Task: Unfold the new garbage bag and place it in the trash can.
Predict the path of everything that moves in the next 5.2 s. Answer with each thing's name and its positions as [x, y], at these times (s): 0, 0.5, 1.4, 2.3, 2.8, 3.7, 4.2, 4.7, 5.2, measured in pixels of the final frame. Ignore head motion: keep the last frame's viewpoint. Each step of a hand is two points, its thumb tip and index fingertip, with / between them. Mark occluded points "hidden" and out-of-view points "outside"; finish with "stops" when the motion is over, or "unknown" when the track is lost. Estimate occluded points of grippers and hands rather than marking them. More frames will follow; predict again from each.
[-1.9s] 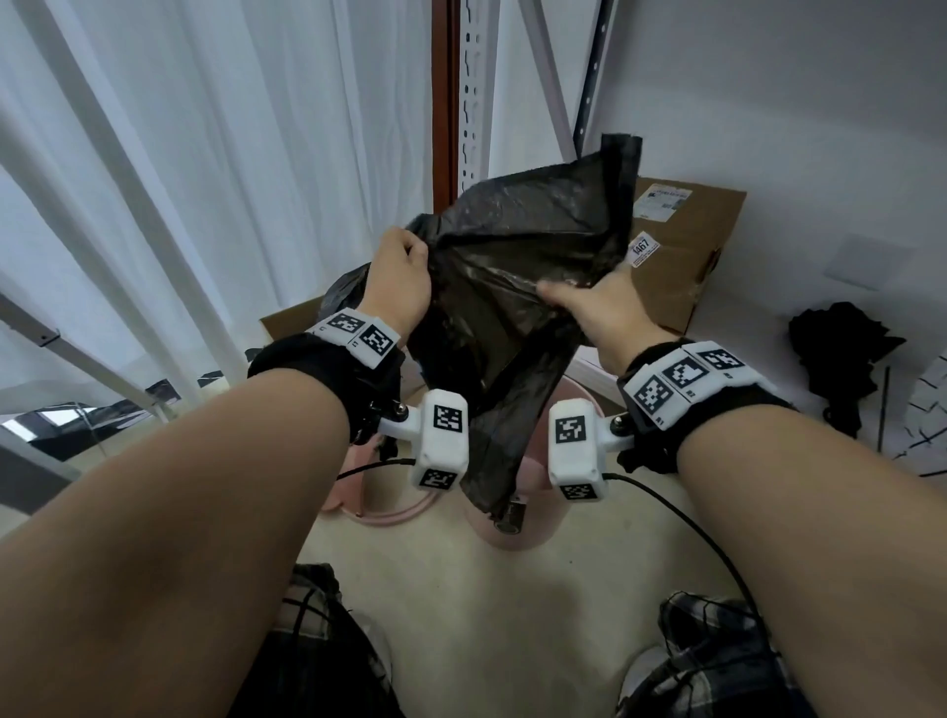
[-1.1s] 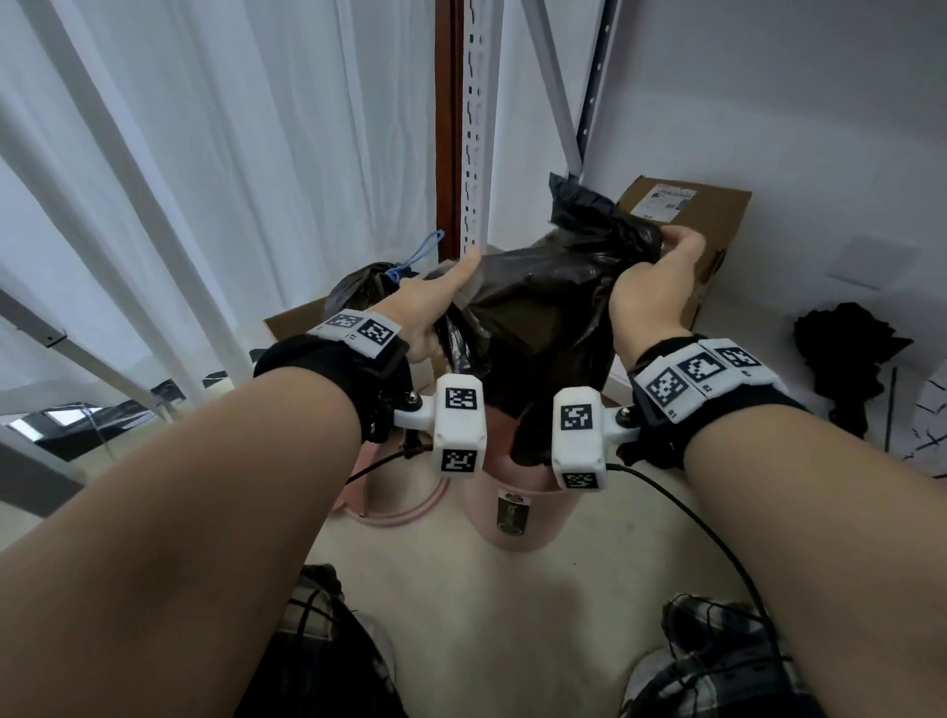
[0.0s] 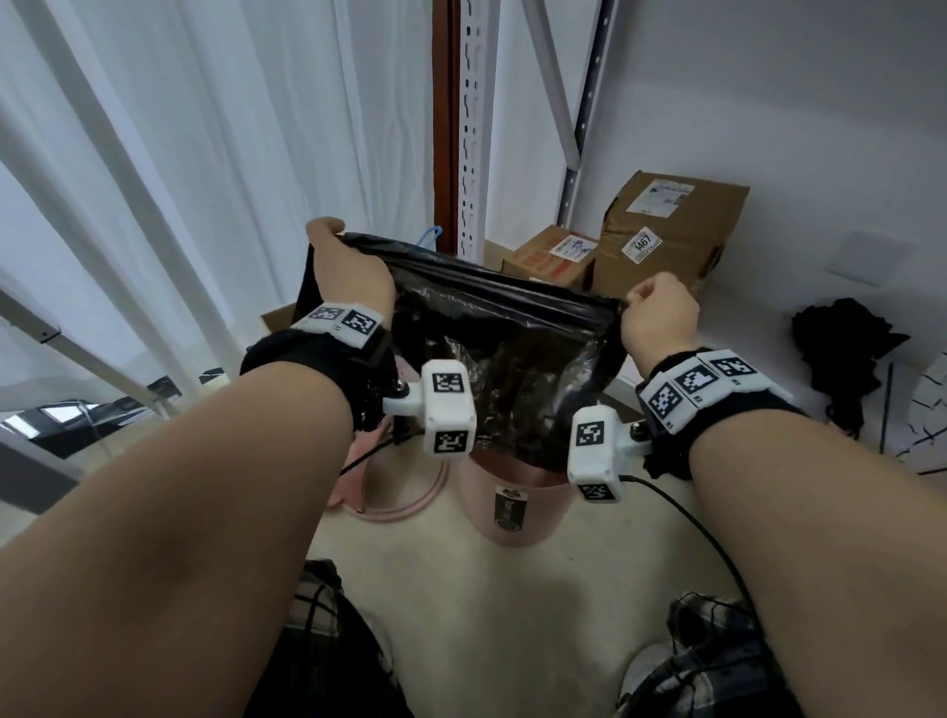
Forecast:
new black garbage bag: [500, 338] [503, 374] [531, 369] [524, 385] [523, 372] [528, 377] [535, 392] [520, 361] [512, 363]
left hand: [349, 265]/[339, 226] [481, 276]/[469, 239] [488, 269]/[486, 285] [520, 270]/[505, 279] [494, 257]/[478, 254] [417, 304]/[421, 293] [525, 300]/[500, 239] [455, 238]/[451, 246] [506, 330]/[484, 268]
right hand: [646, 296]/[638, 292] [532, 291]/[548, 277] [564, 268]/[558, 266] [512, 261]/[504, 272] [551, 273]/[556, 258] [624, 275]/[641, 284] [550, 267]/[519, 250] [580, 296]/[575, 291] [579, 300]/[565, 293]

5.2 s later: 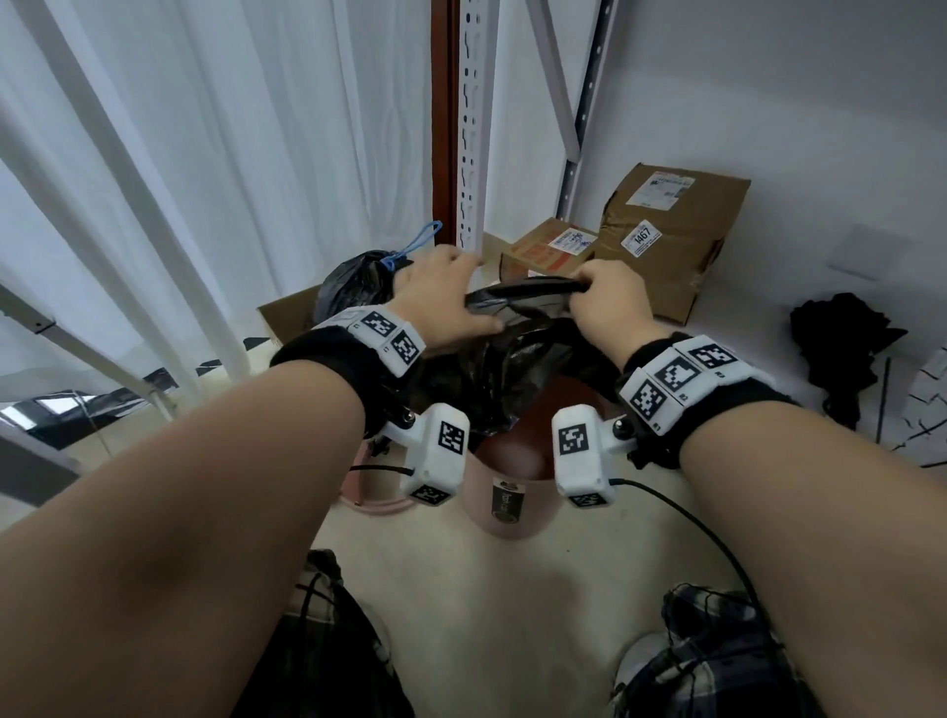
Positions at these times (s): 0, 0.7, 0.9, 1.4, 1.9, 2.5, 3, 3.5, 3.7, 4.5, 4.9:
new black garbage bag: [511, 355] [513, 341] [512, 351] [508, 344] [511, 349] [517, 291] [508, 315] [517, 313] [513, 320] [509, 342] [511, 341]
left hand: [505, 322]/[483, 259] [454, 236]/[447, 229] [528, 292]/[497, 253] [454, 253]/[451, 248] [426, 260]/[428, 240] [416, 220]/[428, 190] [393, 242]/[412, 219] [512, 281]/[473, 264] [449, 267]/[452, 269] [488, 246]/[455, 270] [517, 256]/[502, 248]
right hand: [578, 292]/[564, 286] [541, 307]/[567, 269] [530, 280]/[538, 277] [561, 292]/[573, 309] [537, 293]/[559, 297] [637, 245]/[604, 218] [616, 306]/[604, 292] [541, 253]/[549, 250] [593, 280]/[585, 272] [567, 294]/[553, 291] [519, 291]/[531, 286]

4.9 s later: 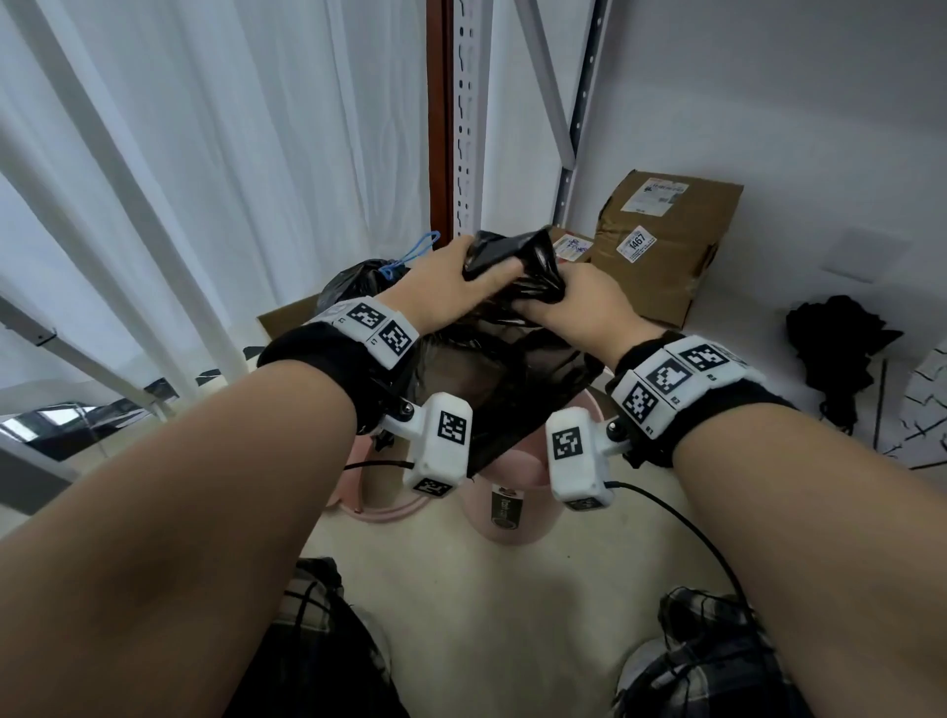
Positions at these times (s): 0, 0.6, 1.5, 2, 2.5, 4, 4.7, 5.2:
new black garbage bag: [506, 348] [510, 358] [508, 349] [505, 357] [501, 333] [522, 293] [514, 284] [510, 345]
left hand: [511, 265]/[496, 257] [511, 280]/[500, 261] [461, 306]/[460, 278] [477, 310]/[472, 294] [446, 288]/[468, 271] [453, 288]/[460, 290] [479, 297]/[481, 298] [455, 301]/[449, 304]
right hand: [513, 299]/[526, 294] [504, 296]/[533, 291] [548, 288]/[534, 268] [552, 304]/[555, 321] [519, 285]/[523, 304] [586, 302]/[580, 300] [544, 277]/[552, 258] [539, 379]/[562, 301]

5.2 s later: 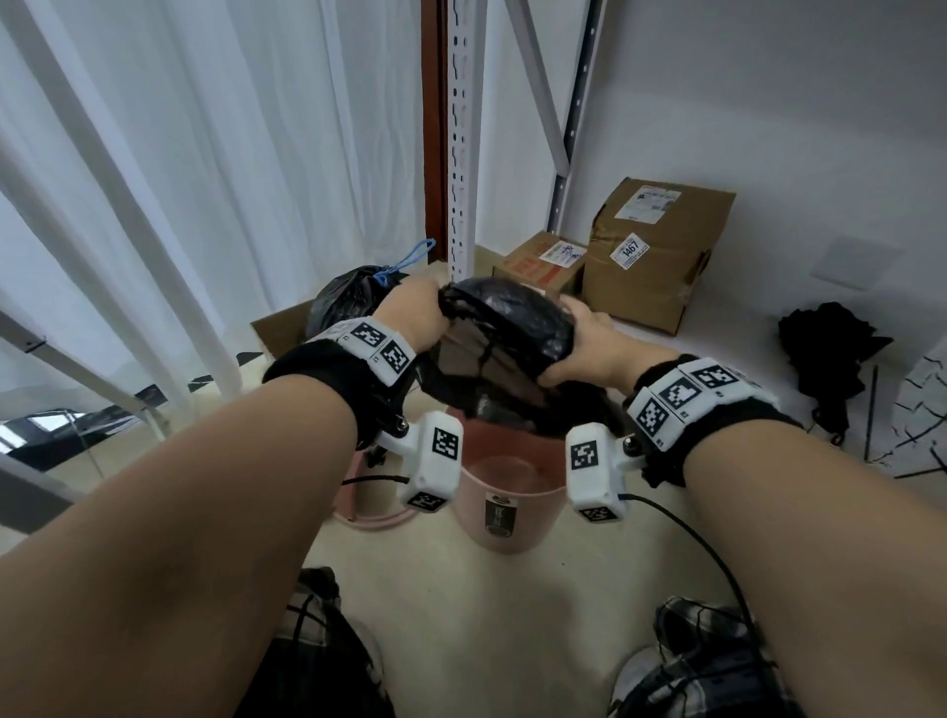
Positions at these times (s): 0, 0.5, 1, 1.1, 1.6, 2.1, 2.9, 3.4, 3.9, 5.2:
new black garbage bag: [503, 352] [515, 360] [523, 369] [523, 381] [500, 424] [497, 424] [513, 425] [502, 472] [515, 427] [508, 434]
left hand: [448, 309]/[443, 311] [494, 330]/[479, 312] [455, 319]/[443, 298] [487, 349]/[463, 311] [450, 354]/[449, 352] [454, 365]/[458, 363] [486, 381]/[483, 358] [461, 445]/[465, 431] [486, 390]/[489, 385] [460, 367]/[480, 377]
right hand: [532, 387]/[556, 308] [550, 320]/[548, 334] [585, 321]/[589, 301] [554, 334]/[578, 297] [525, 381]/[529, 338] [515, 410]/[505, 400] [576, 387]/[558, 385] [538, 499]/[515, 447] [561, 403]/[550, 398] [535, 407]/[523, 395]

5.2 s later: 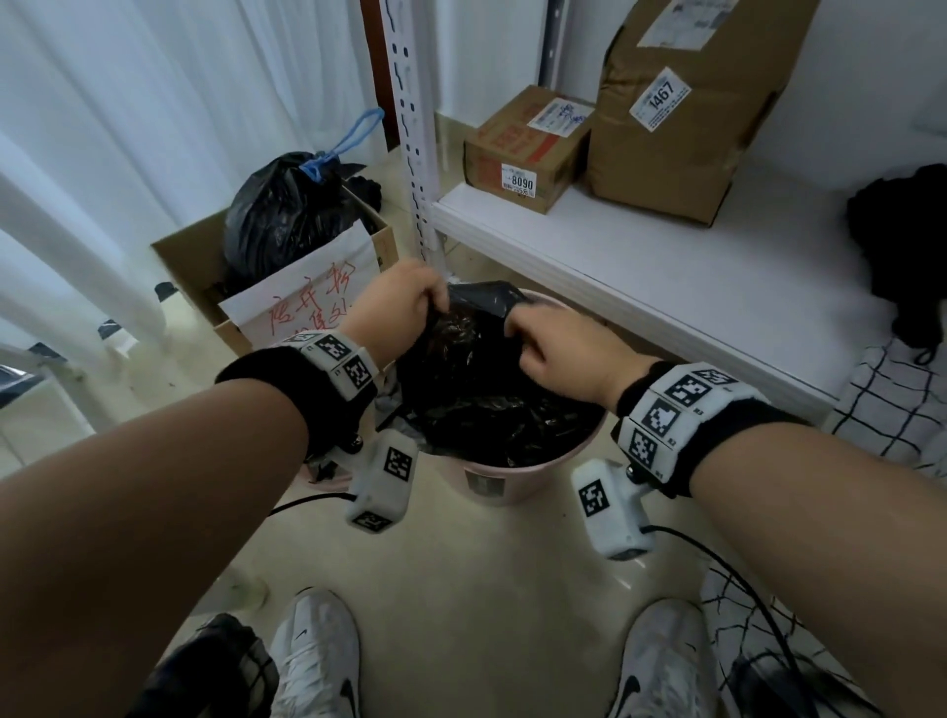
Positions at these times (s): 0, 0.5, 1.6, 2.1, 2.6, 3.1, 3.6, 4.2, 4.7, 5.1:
new black garbage bag: [488, 385] [508, 371] [496, 337] [480, 331] [478, 331] [479, 334] [483, 326] [485, 327] [496, 333] [489, 329]
pink trash can: [503, 477] [503, 477] [486, 439] [490, 453] [488, 453] [475, 448] [484, 444] [491, 439] [489, 438] [494, 444]
left hand: [416, 296]/[445, 308] [465, 314]/[450, 292] [495, 375]/[488, 336] [519, 426]/[512, 394] [517, 420]/[520, 381] [467, 412]/[469, 387] [474, 398]/[477, 383] [472, 420]/[462, 375] [476, 332]/[483, 327] [483, 426]/[468, 420]
right hand: [525, 347]/[507, 329] [566, 329]/[553, 285] [596, 371]/[574, 353] [570, 386]/[563, 376] [576, 424]/[565, 419] [521, 409]/[518, 405] [501, 407]/[497, 389] [517, 344]/[520, 368] [552, 360]/[536, 314] [509, 367]/[511, 366]

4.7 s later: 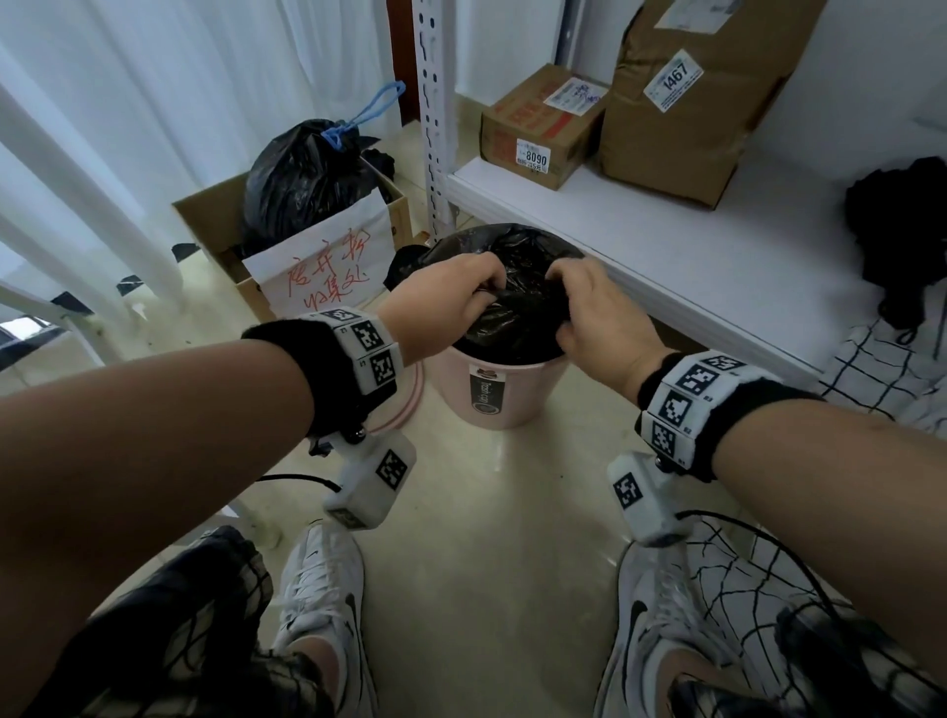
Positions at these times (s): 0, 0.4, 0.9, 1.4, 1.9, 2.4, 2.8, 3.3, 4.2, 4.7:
new black garbage bag: [511, 292] [504, 289] [494, 292] [509, 319] [515, 324] [512, 337] [507, 330] [517, 340] [513, 330] [518, 298]
pink trash can: [500, 388] [504, 395] [498, 396] [509, 424] [509, 438] [509, 438] [509, 438] [509, 438] [509, 438] hidden
left hand: [492, 288]/[499, 285] [495, 376]/[480, 373] [476, 378]/[470, 377] [465, 416]/[464, 401] [430, 319]/[411, 348] [423, 308]/[415, 338] [431, 318]/[416, 316] [448, 307]/[414, 311] [472, 399]/[479, 354] [332, 305]/[320, 285]
right hand: [561, 320]/[548, 276] [520, 324]/[522, 326] [512, 322]/[517, 326] [533, 390]/[541, 395] [454, 390]/[460, 361] [472, 341]/[498, 369] [458, 388]/[454, 397] [503, 408]/[510, 414] [532, 333]/[539, 353] [391, 291]/[387, 279]

